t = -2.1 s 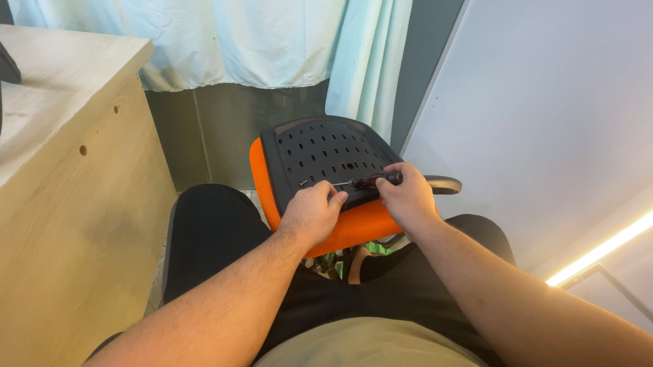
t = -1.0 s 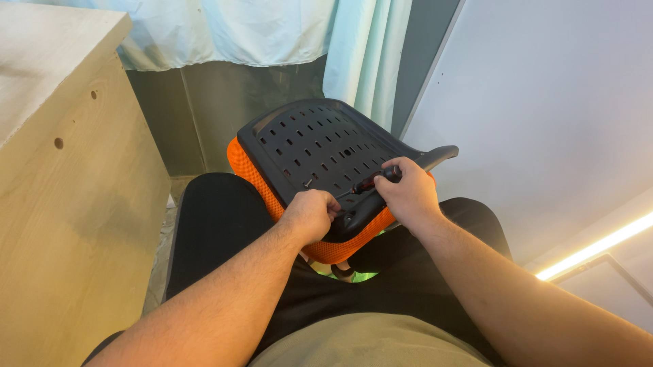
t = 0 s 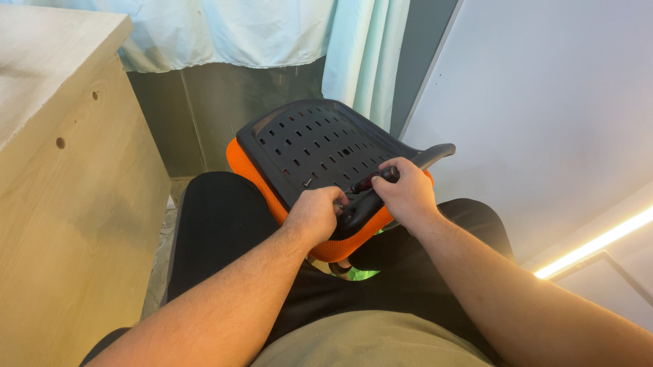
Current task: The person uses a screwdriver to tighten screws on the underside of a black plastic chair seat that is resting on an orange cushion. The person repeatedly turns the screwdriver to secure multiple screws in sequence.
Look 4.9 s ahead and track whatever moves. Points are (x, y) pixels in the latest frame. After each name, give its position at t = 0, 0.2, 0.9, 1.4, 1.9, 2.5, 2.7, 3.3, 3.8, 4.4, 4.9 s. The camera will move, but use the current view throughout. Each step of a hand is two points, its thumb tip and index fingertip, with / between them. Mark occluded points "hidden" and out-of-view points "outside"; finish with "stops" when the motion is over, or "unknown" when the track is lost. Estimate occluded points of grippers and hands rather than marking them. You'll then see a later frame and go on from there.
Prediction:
red and black screwdriver: (365, 183) (365, 183) (365, 184) (372, 169) (376, 154) (377, 157) (376, 156) (376, 157) (363, 157) (356, 153) (363, 150)
left hand: (336, 209)/(344, 206) (345, 204)/(347, 200) (354, 209)/(355, 203) (359, 208)/(350, 202) (348, 205)/(353, 206) (349, 206)/(352, 205) (347, 203)/(353, 205) (347, 203)/(353, 204) (357, 211)/(350, 207) (352, 207)/(350, 206) (356, 206)/(353, 202)
right hand: (376, 179)/(382, 172) (375, 178)/(381, 171) (375, 180)/(380, 174) (384, 147)/(391, 136) (394, 121)/(398, 110) (387, 124)/(394, 111) (387, 123)/(395, 111) (387, 125)/(397, 112) (361, 131)/(364, 100) (364, 126)/(354, 96) (372, 121)/(363, 96)

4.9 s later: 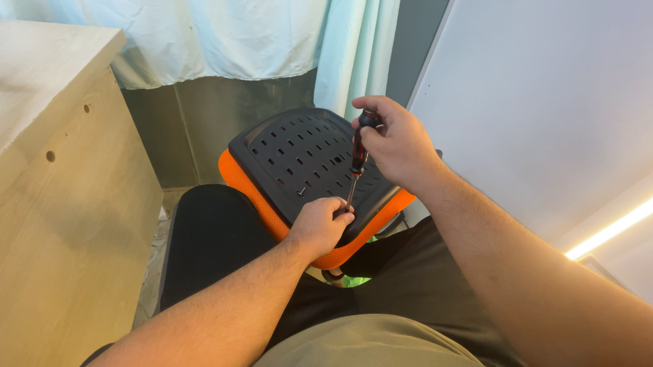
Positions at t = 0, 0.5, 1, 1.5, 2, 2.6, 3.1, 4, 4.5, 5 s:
red and black screwdriver: (358, 159) (357, 160) (352, 158) (351, 158) (355, 159) (367, 153) (386, 160) (361, 163) stops
right hand: (366, 131)/(357, 106) (361, 133)/(350, 113) (359, 131)/(352, 104) (351, 134)/(343, 110) (359, 134)/(346, 117) (384, 122)/(375, 99) (404, 131)/(406, 115) (365, 135)/(362, 112) (369, 132)/(358, 103) (368, 132)/(360, 106)

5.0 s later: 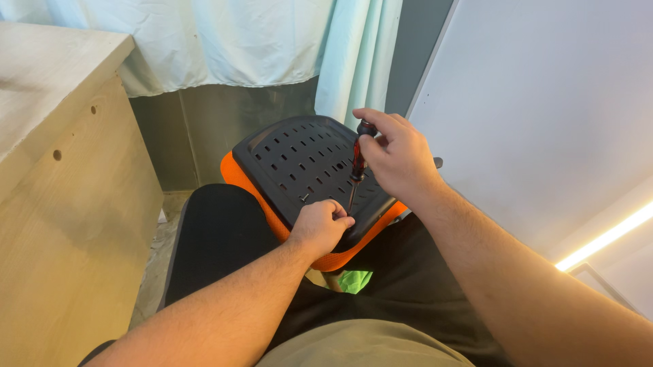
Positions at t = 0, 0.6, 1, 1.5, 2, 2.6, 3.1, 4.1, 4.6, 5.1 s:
left hand: (350, 222)/(341, 222) (355, 220)/(353, 219) (351, 221)/(347, 225) (347, 224)/(341, 222) (361, 212)/(353, 204) (367, 175)/(360, 167) (367, 175)/(361, 168) (366, 170)/(362, 166) (366, 173)/(364, 168) (370, 173)/(368, 167)
right hand: (367, 137)/(359, 113) (357, 132)/(355, 112) (361, 124)/(348, 114) (373, 129)/(355, 115) (363, 137)/(355, 120) (375, 132)/(373, 132) (380, 125)/(371, 131) stops

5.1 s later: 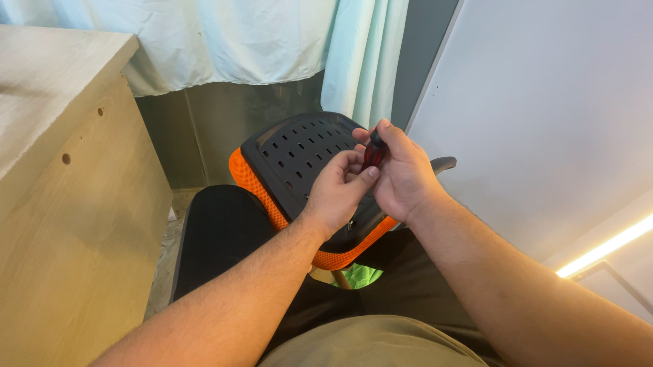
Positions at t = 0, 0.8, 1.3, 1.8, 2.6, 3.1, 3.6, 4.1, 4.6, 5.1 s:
red and black screwdriver: (371, 161) (360, 176) (356, 175) (359, 174) stops
left hand: (374, 170)/(372, 164) (349, 227)/(343, 226) (351, 228)/(349, 220) (353, 225)/(352, 219) (355, 226)/(354, 222) (354, 227)/(347, 226) (354, 226)/(355, 221) (356, 225)/(355, 217) (355, 225)/(358, 218) (374, 187)/(367, 175)
right hand: (388, 121)/(374, 132) (365, 142)/(347, 111) (354, 149)/(353, 125) (363, 134)/(350, 115) (364, 141)/(357, 127) (371, 134)/(355, 118) (369, 145)/(364, 133) (381, 136)/(365, 120) (377, 138)/(360, 122) (381, 133)/(367, 124)

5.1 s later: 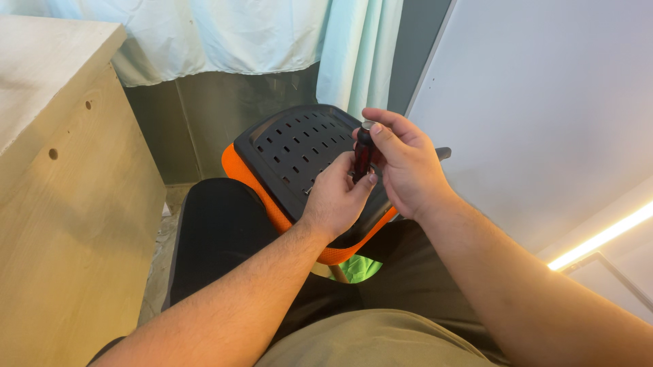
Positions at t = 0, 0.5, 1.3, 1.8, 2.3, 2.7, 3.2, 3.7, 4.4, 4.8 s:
left hand: (371, 180)/(364, 169) (373, 176)/(365, 163) (373, 175)/(365, 167) (373, 179)/(366, 168) (373, 177)/(364, 166) (367, 169)/(371, 163) (367, 172)/(369, 171) (369, 173)/(371, 171) (365, 173)/(357, 157) (367, 181)/(365, 174)
right hand: (379, 125)/(364, 116) (385, 126)/(363, 118) (376, 127)/(374, 124) (383, 125)/(378, 124) (385, 123)/(377, 125) (391, 127)/(372, 122) (386, 125)/(371, 128) (385, 124)/(373, 133) (386, 130)/(372, 132) (358, 143)/(367, 126)

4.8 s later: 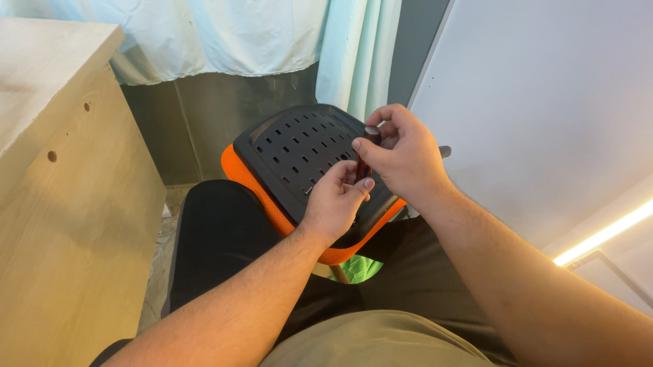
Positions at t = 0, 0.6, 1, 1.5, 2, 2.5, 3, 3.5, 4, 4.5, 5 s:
left hand: (370, 181)/(368, 174) (365, 209)/(362, 206) (361, 212)/(360, 212) (361, 215)/(360, 210) (375, 177)/(368, 162) (372, 174)/(377, 167) (378, 172)/(372, 164) (371, 164)/(384, 172) (370, 164)/(376, 168) (368, 164)/(375, 162) (369, 180)/(366, 170)
right hand: (361, 142)/(370, 125) (364, 141)/(392, 138) (366, 148)/(384, 137) (367, 142)/(361, 129) (376, 127)/(364, 135) (390, 121)/(373, 127) (387, 121)/(375, 128) (394, 121)/(369, 124) (387, 118)/(375, 124) (384, 123)/(370, 125) (372, 130)/(359, 127)

